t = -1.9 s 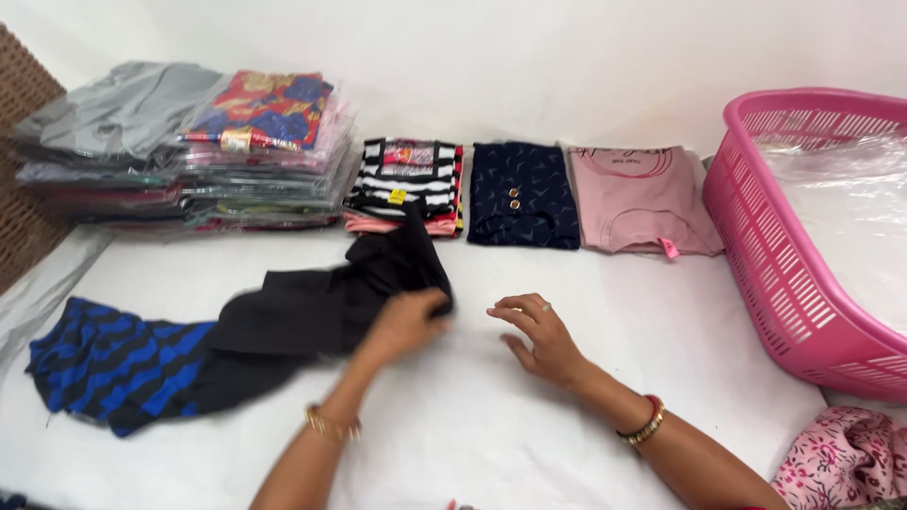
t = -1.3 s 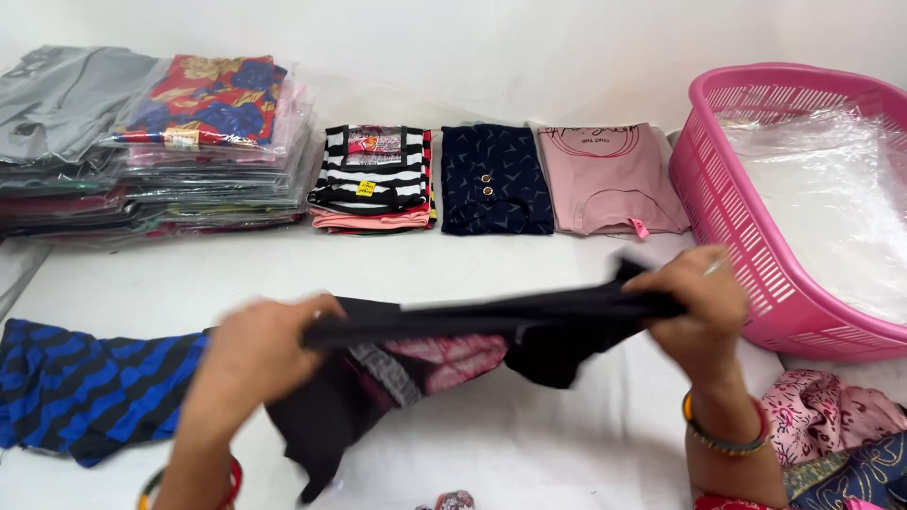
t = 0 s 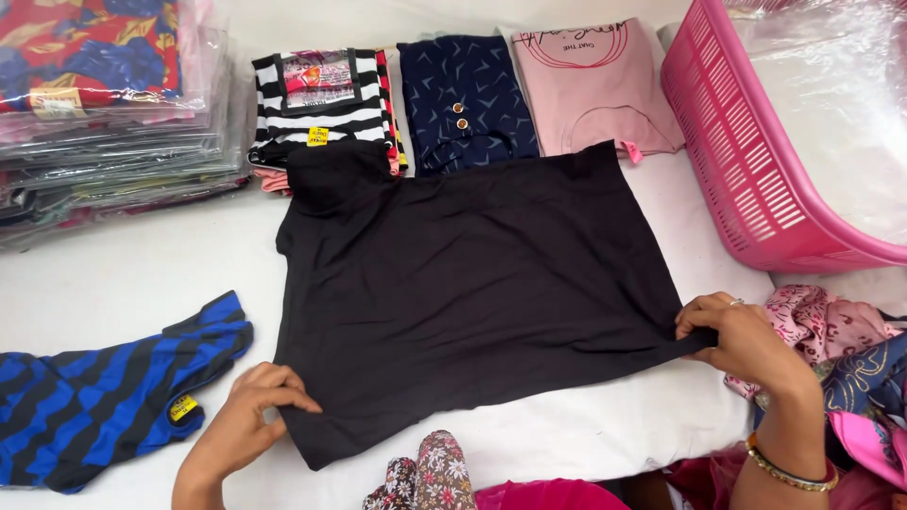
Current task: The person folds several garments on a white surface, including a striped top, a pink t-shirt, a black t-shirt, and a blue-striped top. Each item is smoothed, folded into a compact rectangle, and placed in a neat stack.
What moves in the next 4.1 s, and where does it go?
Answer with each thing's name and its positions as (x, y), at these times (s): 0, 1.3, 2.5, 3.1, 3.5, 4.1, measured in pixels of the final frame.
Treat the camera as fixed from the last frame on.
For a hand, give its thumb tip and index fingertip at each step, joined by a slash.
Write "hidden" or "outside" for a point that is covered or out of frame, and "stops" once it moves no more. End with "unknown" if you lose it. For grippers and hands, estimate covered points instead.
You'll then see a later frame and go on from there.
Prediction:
left hand: (273, 426)/(312, 405) (274, 388)/(275, 339) (458, 360)/(466, 315) (459, 360)/(463, 314) (321, 356)/(307, 321) (297, 391)/(272, 394)
right hand: (694, 355)/(681, 332) (690, 307)/(679, 296) (503, 394)/(484, 332) (517, 393)/(497, 333) (632, 296)/(638, 253) (498, 341)/(476, 295)

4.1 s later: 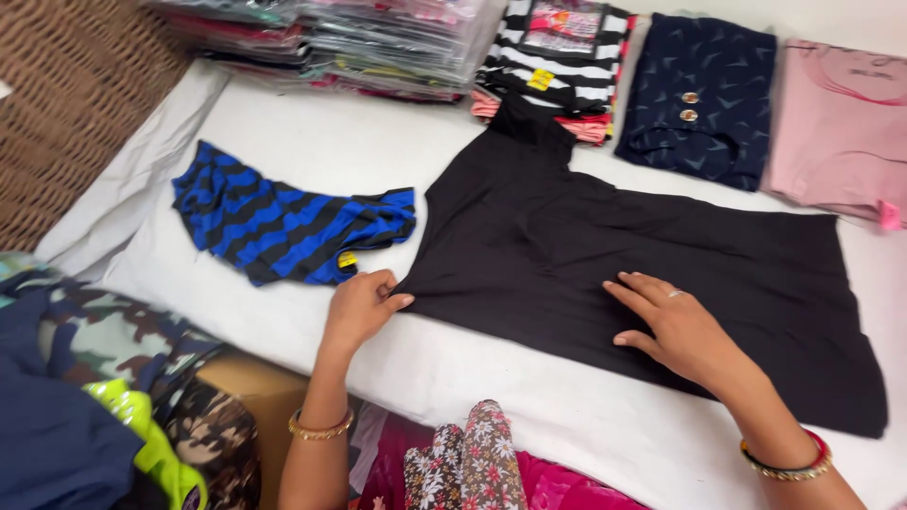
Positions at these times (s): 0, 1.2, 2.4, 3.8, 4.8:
black t-shirt with butterfly print: (624, 269) (604, 281) (592, 299) (592, 276) (607, 278)
left hand: (411, 302)/(391, 296) (487, 140)/(478, 132) (452, 212)/(447, 193) (544, 238)/(553, 202) (486, 195)/(484, 170)
right hand: (617, 336)/(611, 283) (802, 227)/(807, 215) (793, 275)/(813, 263) (844, 258)/(870, 254) (754, 224)/(796, 189)

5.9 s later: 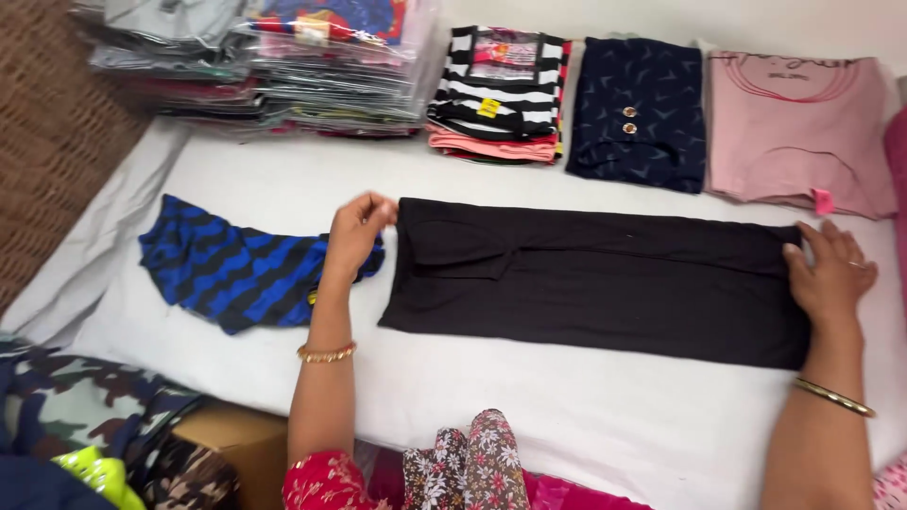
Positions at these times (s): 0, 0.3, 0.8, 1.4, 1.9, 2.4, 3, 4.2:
black t-shirt with butterfly print: (595, 279) (615, 286) (577, 283) (578, 288) (588, 293) (593, 284) (596, 287) (582, 284)
left hand: (388, 205)/(395, 206) (401, 295)/(403, 282) (412, 304)/(400, 297) (379, 318)/(371, 317) (396, 308)/(385, 288) (451, 294)/(475, 274) (455, 288)/(453, 281) (416, 213)/(413, 188)
right hand: (789, 251)/(806, 230) (814, 284)/(838, 261) (836, 350)/(847, 328) (845, 364)/(858, 339) (840, 355)/(857, 325) (795, 291)/(787, 273) (812, 277)/(811, 272) (770, 224)/(781, 226)

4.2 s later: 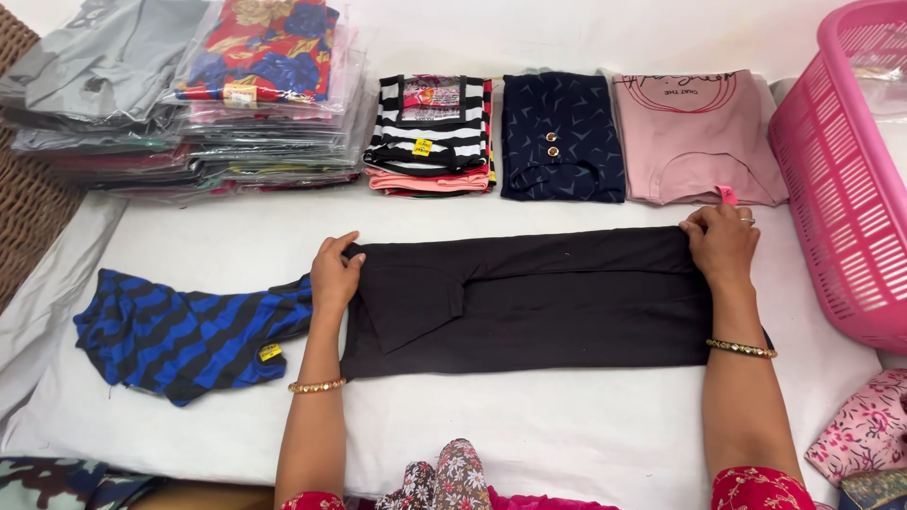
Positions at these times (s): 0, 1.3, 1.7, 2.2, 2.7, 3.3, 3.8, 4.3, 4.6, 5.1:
black t-shirt with butterfly print: (531, 302) (541, 286) (546, 292) (557, 296) (570, 291) (518, 294) (503, 286) (485, 283) stops
left hand: (362, 258)/(356, 234) (374, 248)/(341, 225) (381, 259)/(360, 223) (382, 252)/(353, 207) (374, 342)/(364, 277) (651, 314)/(666, 289) (665, 251)/(678, 234) (595, 233)/(635, 229) (588, 234)/(624, 226) (550, 229)/(566, 225)
right hand: (685, 221)/(695, 222) (699, 230)/(720, 199) (699, 246)/(710, 231) (712, 254)/(735, 231) (736, 294)/(752, 245) (713, 285)/(712, 245) (702, 279)/(710, 238) (660, 262)/(667, 218) (618, 286)/(619, 237) (573, 274)/(583, 238)

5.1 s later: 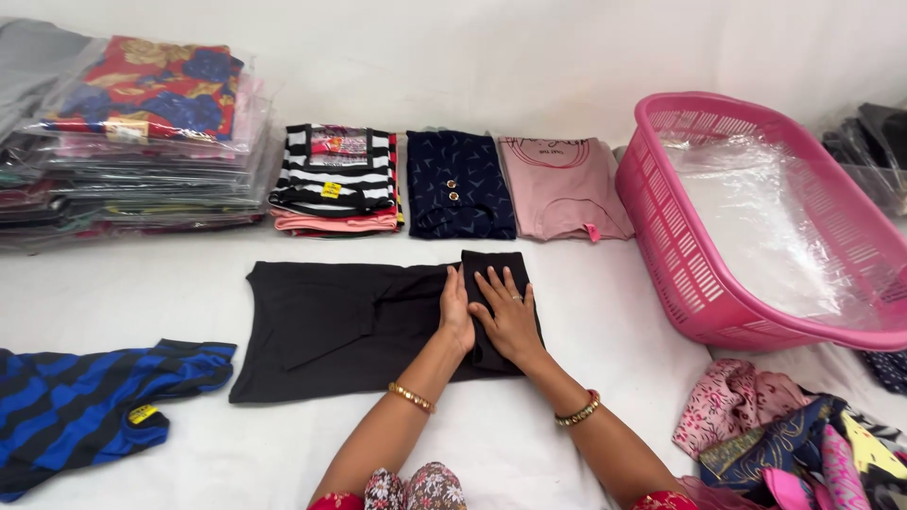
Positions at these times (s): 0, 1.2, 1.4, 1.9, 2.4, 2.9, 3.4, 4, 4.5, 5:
black t-shirt with butterfly print: (385, 323) (402, 322) (399, 320) (397, 323) (398, 320) (393, 320) (372, 312) (341, 309) (327, 308) (321, 320)
left hand: (449, 266)/(462, 263) (495, 275)/(483, 261) (519, 304)/(490, 260) (520, 318)/(505, 269) (514, 303)/(501, 264) (500, 277)/(498, 260) (430, 274)/(459, 263) (310, 263)/(353, 244) (205, 297)/(225, 281) (258, 356)/(215, 324)
right hand: (471, 305)/(477, 273) (510, 298)/(510, 259) (542, 325)/(542, 304) (569, 350)/(561, 342) (556, 344)/(556, 331) (541, 309)/(552, 275) (461, 295)/(464, 246) (331, 299)/(333, 253) (249, 322)/(258, 276) (260, 272)/(258, 239)

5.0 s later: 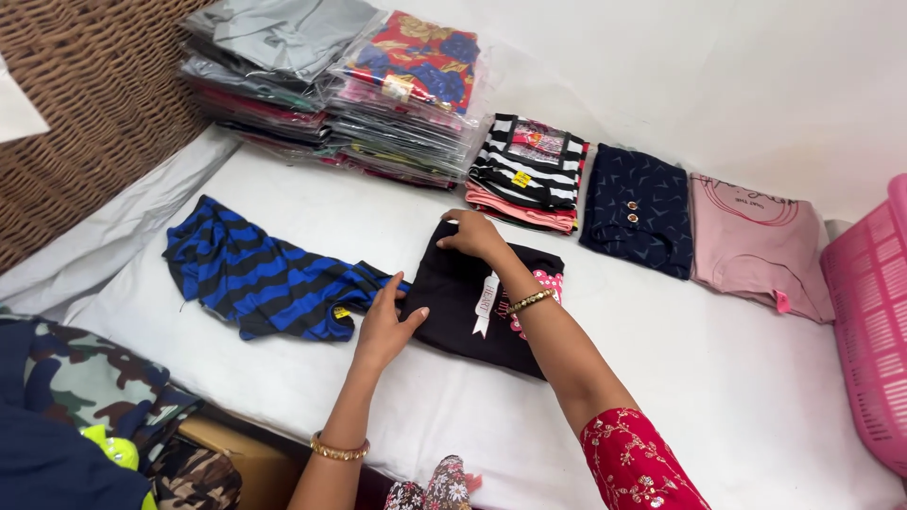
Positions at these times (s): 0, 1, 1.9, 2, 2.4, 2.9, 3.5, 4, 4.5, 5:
black t-shirt with butterfly print: (479, 300) (614, 296) (535, 339) (535, 341) (538, 335) (537, 333) (542, 333) (548, 330) (548, 334) (556, 337)
left hand: (427, 312)/(400, 273) (523, 308)/(542, 285) (491, 257)/(482, 238) (492, 257)/(484, 237) (490, 250)/(481, 224) (485, 252)/(473, 223) (475, 381)/(468, 331) (487, 405)/(482, 340) (480, 410)/(484, 354) (482, 355)/(498, 343)
right hand: (441, 242)/(446, 213) (690, 344)/(688, 308) (601, 270)/(600, 262) (597, 274)/(599, 261) (597, 267)/(601, 252) (595, 269)/(603, 249) (602, 412)/(613, 349) (608, 421)/(617, 364) (614, 431)/(614, 383) (634, 375)/(628, 367)

